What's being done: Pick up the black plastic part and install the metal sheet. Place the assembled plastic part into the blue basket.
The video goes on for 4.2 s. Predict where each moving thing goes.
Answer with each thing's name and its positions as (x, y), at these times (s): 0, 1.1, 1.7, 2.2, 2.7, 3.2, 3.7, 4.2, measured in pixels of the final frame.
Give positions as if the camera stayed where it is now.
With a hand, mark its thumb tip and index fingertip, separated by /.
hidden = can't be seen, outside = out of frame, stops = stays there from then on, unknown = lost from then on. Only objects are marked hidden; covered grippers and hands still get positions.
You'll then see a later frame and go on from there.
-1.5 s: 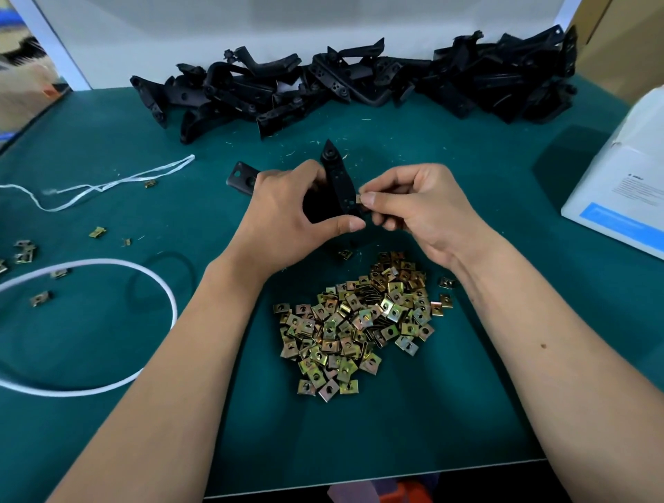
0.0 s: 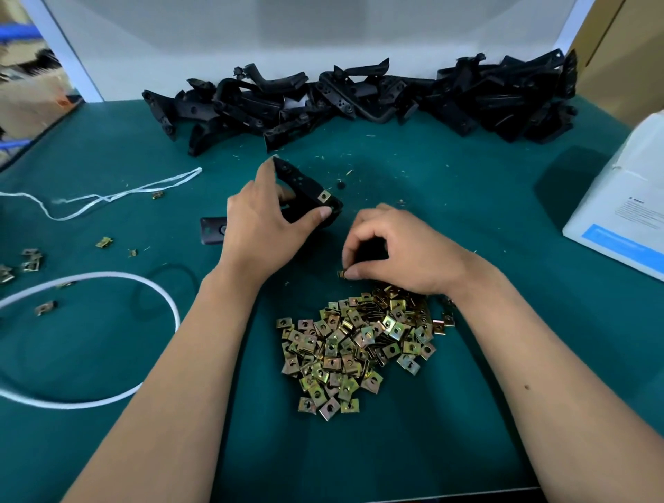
black plastic bracket: (301, 197) (340, 208) (342, 212) (323, 206) (336, 207) (336, 210) (365, 214) outside
brass metal clip: (325, 196) (363, 235) hidden hidden (358, 213) (357, 215) (392, 219) outside
brass metal clip: (341, 274) (362, 200) (359, 206) (329, 192) (331, 196) (331, 199) (365, 202) outside
left hand: (330, 207)/(287, 175) (366, 224)/(340, 157) (379, 234)/(352, 155) (357, 205)/(317, 195) (342, 214)/(339, 183) (343, 215)/(334, 198) (376, 224)/(364, 204) outside
right hand: (344, 275)/(346, 269) (367, 204)/(365, 194) (365, 208)/(373, 188) (357, 222)/(346, 208) (346, 227)/(355, 214) (343, 230)/(363, 217) (371, 235)/(393, 226) outside

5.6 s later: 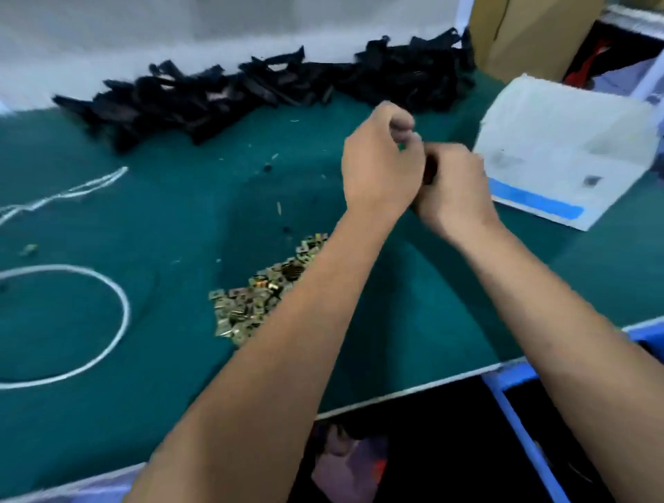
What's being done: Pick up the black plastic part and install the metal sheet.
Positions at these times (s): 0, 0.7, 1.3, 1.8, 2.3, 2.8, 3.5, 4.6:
black plastic bracket: hidden (196, 123) (223, 149) (172, 172) (187, 175) (199, 172) (197, 175) (214, 176)
brass metal clip: hidden hidden hidden hidden hidden (264, 174) (265, 222) (265, 222)
left hand: (403, 143)/(410, 133) (185, 121)/(202, 136) (236, 182)/(249, 159) (196, 163)/(198, 161) (230, 168)/(219, 164) (240, 170)/(232, 167) (240, 172)/(236, 169) (249, 177)/(244, 168)
right hand: (415, 181)/(411, 190) (207, 142)/(207, 133) (248, 168)/(250, 163) (264, 252)/(264, 243) (266, 273)/(264, 264) (277, 181)/(268, 169) (276, 195)/(275, 191) (275, 165)/(275, 182)

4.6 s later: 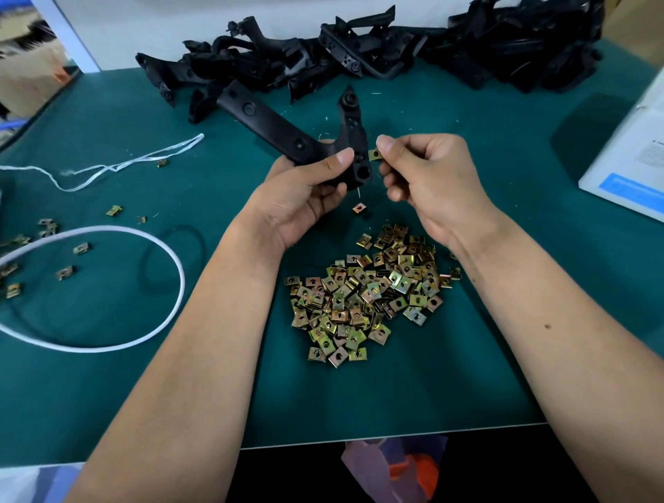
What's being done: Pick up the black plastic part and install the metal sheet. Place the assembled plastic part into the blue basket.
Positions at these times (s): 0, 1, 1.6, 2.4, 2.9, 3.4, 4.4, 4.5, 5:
black plastic bracket: (311, 151) (315, 153) (321, 144) (306, 159) (314, 160) (316, 163) (319, 160) (320, 160) (419, 119)
brass metal clip: (359, 208) (359, 208) (359, 208) (367, 154) (365, 152) (365, 153) (363, 148) (363, 147) hidden
brass metal clip: (375, 155) (375, 157) (361, 168) (343, 183) (348, 184) (348, 187) (354, 184) (356, 186) hidden
left hand: (350, 156)/(341, 145) (355, 159)/(354, 158) (360, 155)/(352, 154) (345, 150)/(331, 151) (351, 150)/(350, 152) (352, 153)/(354, 153) (352, 154)/(349, 151) (353, 153)/(350, 150) (439, 141)/(434, 119)
right hand: (381, 145)/(378, 164) (380, 146)/(381, 166) (379, 144)/(380, 172) (376, 158)/(373, 155) (370, 156)/(376, 142) (367, 159)/(376, 142) (368, 155)/(367, 158) (369, 154)/(369, 158) (463, 126)/(455, 144)

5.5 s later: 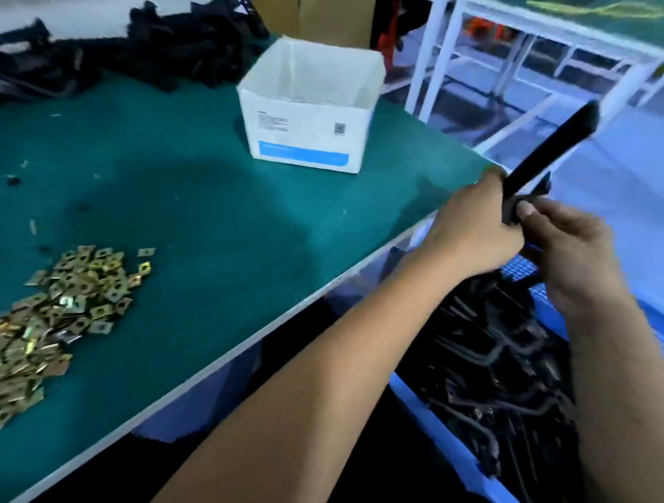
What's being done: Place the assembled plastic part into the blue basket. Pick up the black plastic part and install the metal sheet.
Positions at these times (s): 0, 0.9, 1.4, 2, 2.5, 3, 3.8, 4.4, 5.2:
brass metal clip: hidden hidden hidden hidden hidden hidden hidden (11, 225) outside
left hand: (509, 219)/(500, 196) (460, 180)/(471, 170) outside outside outside outside outside outside outside
right hand: (517, 209)/(507, 208) (461, 177)/(456, 176) (18, 171)/(7, 159) outside outside (38, 276)/(33, 267) (55, 229)/(21, 231) (25, 229)/(0, 230) outside

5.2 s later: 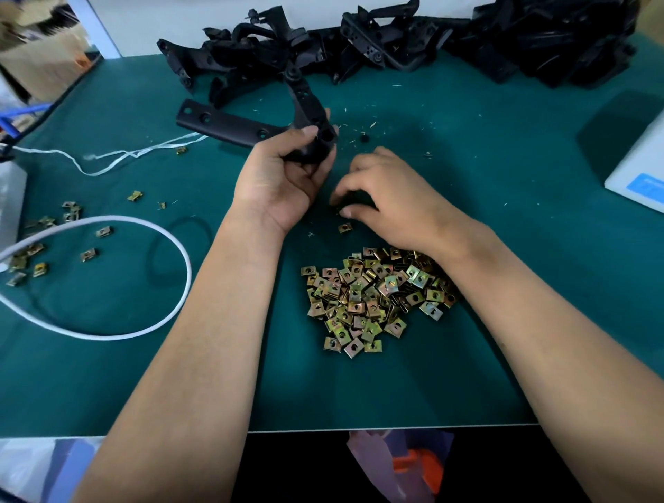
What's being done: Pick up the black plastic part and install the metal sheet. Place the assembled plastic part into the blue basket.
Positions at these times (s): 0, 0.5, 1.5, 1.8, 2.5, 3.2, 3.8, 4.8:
black plastic bracket: (278, 136) (311, 137) (336, 145) (332, 141) (290, 150) (331, 155) (335, 158) (343, 157)
brass metal clip: (383, 160) (386, 145) (384, 152) (378, 153) (332, 161) (368, 179) (369, 182) (384, 180)
brass metal clip: (344, 227) (344, 227) (344, 227) (344, 227) (358, 181) (385, 144) (384, 146) (390, 144)
left hand: (318, 136)/(324, 121) (347, 154)/(362, 140) (375, 163)/(380, 150) (373, 167)/(373, 143) (328, 128)/(315, 128) (368, 141)/(362, 136) (369, 145)/(368, 138) (380, 152)/(361, 152)
right hand: (340, 213)/(329, 199) (389, 137)/(387, 150) (385, 140)/(394, 166) (379, 137)/(393, 166) (357, 180)/(359, 177) (388, 147)/(391, 140) (386, 150)/(409, 138) (397, 141)/(392, 146)

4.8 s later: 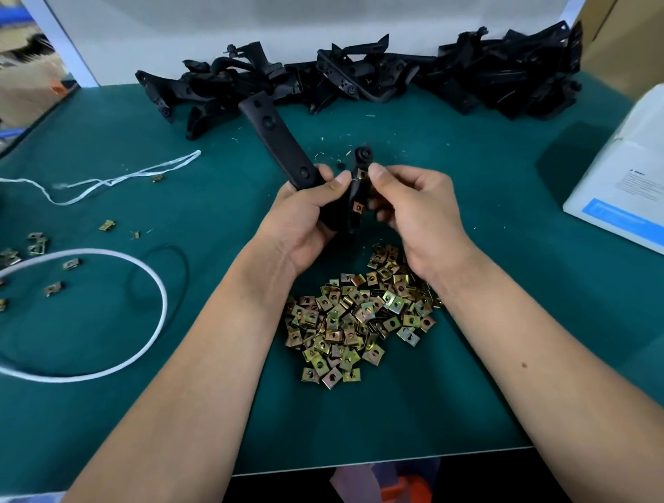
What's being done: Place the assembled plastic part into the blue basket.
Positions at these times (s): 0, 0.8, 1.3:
black plastic bracket: (317, 187) (634, 181) outside
left hand: (353, 181)/(335, 181) (640, 186)/outside outside
right hand: (369, 171)/(365, 176) outside outside

